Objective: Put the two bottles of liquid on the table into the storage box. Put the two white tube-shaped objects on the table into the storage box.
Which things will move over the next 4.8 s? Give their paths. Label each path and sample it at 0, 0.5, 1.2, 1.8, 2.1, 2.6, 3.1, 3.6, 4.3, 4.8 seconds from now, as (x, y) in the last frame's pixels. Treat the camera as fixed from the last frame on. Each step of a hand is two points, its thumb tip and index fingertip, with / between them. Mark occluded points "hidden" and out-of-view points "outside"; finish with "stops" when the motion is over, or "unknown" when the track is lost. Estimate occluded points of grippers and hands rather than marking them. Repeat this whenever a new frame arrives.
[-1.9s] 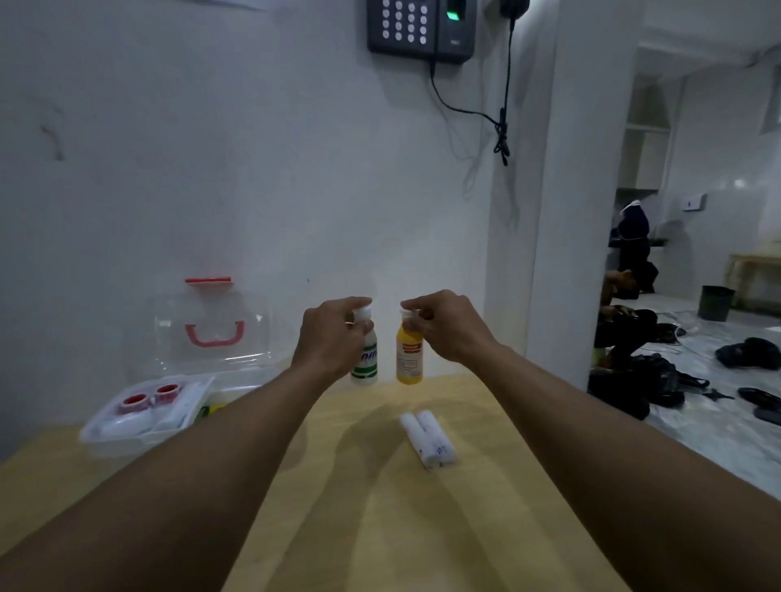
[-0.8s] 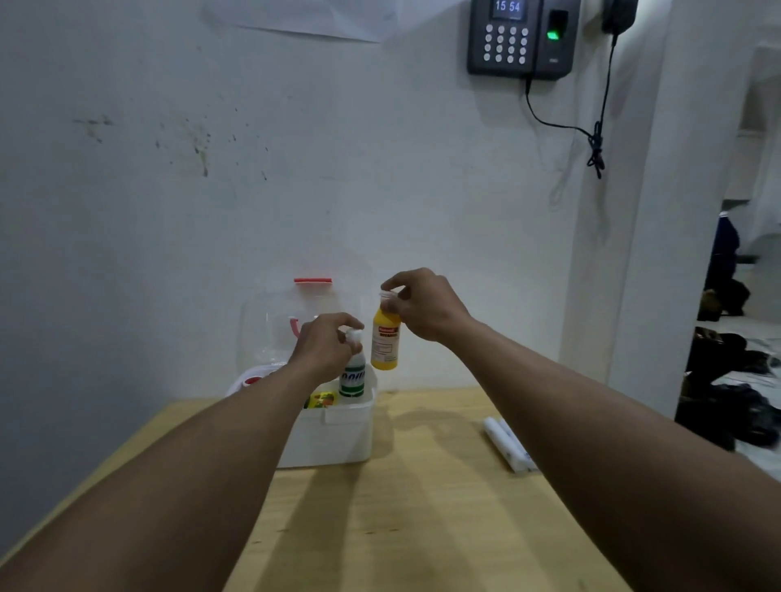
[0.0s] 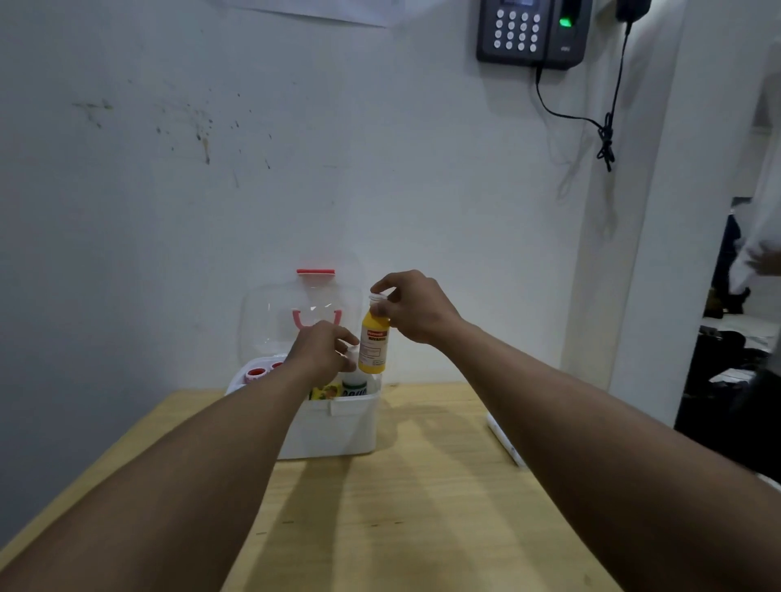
yellow liquid bottle: (373, 338) (362, 373) (359, 380) stops
white tube-shaped roll: (504, 441) (504, 441) (504, 441) (504, 441) (504, 441) (504, 441) (488, 445) (456, 379) (341, 340) (335, 362)
white tube-shaped roll: (523, 438) (523, 438) (523, 438) (523, 438) (523, 438) (523, 438) (531, 443) (507, 390) (385, 341) (367, 365)
left hand: (353, 365)/(354, 338) (325, 357)/(330, 330) (335, 333)/(340, 311) (482, 364)/(473, 343) (509, 405)/(498, 385) (509, 413)/(502, 422) (498, 424)/(482, 424) (464, 351)/(467, 341) (341, 322)/(343, 304) (332, 352)/(334, 327)
right hand: (373, 302)/(373, 289) (357, 348)/(354, 333) (378, 340)/(375, 328) (507, 367)/(507, 345) (531, 403)/(534, 378) (526, 424)/(529, 401) (526, 428)/(526, 408) (511, 385)/(500, 352) (384, 338)/(392, 307) (369, 362)/(368, 338)

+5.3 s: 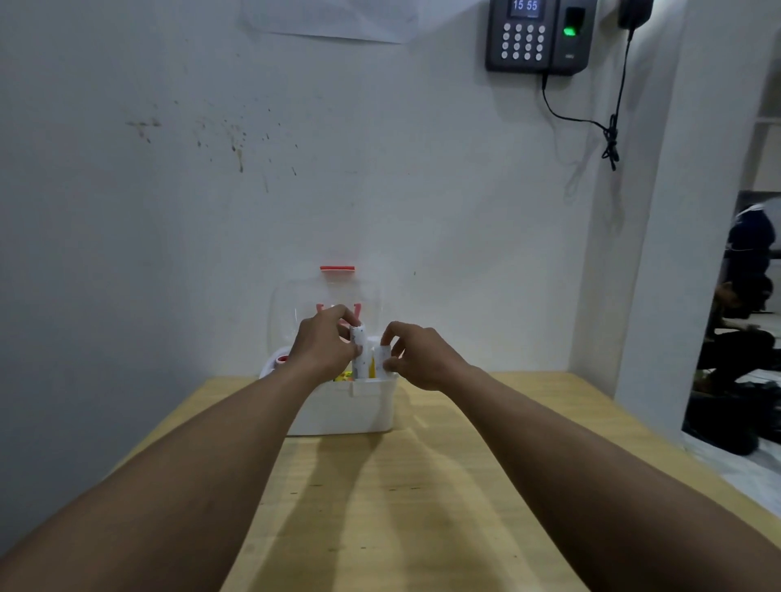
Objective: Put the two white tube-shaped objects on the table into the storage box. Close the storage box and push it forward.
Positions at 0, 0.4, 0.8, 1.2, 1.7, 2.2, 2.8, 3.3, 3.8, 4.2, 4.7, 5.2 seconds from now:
white tube-shaped roll: (359, 354) (365, 361) (371, 374) (367, 372) (367, 372) (367, 372) hidden hidden hidden hidden hidden hidden
white first-aid storage box with clear lid: (334, 393) (334, 393) (334, 393) (334, 393) (334, 393) (334, 393) (331, 388) (328, 390) (330, 390) (327, 388) (328, 387) (376, 375)
left hand: (359, 350)/(358, 325) (363, 363)/(362, 341) (356, 363)/(375, 365) (346, 343)/(368, 339) (318, 283)/(315, 256) (310, 281)/(310, 266) (303, 336)/(300, 315) (306, 334)/(297, 349) (317, 385)/(299, 345) (317, 394)/(289, 348) (301, 404)/(277, 344) (353, 390)/(330, 331)
right hand: (387, 363)/(383, 347) (409, 362)/(387, 363) (413, 362)/(389, 364) (405, 337)/(391, 329) (367, 280)/(381, 260) (368, 276)/(379, 271) (376, 335)/(375, 308) (362, 341)/(378, 353) (335, 376)/(370, 340) (341, 396)/(369, 344) (360, 403)/(377, 342) (413, 388)/(428, 333)

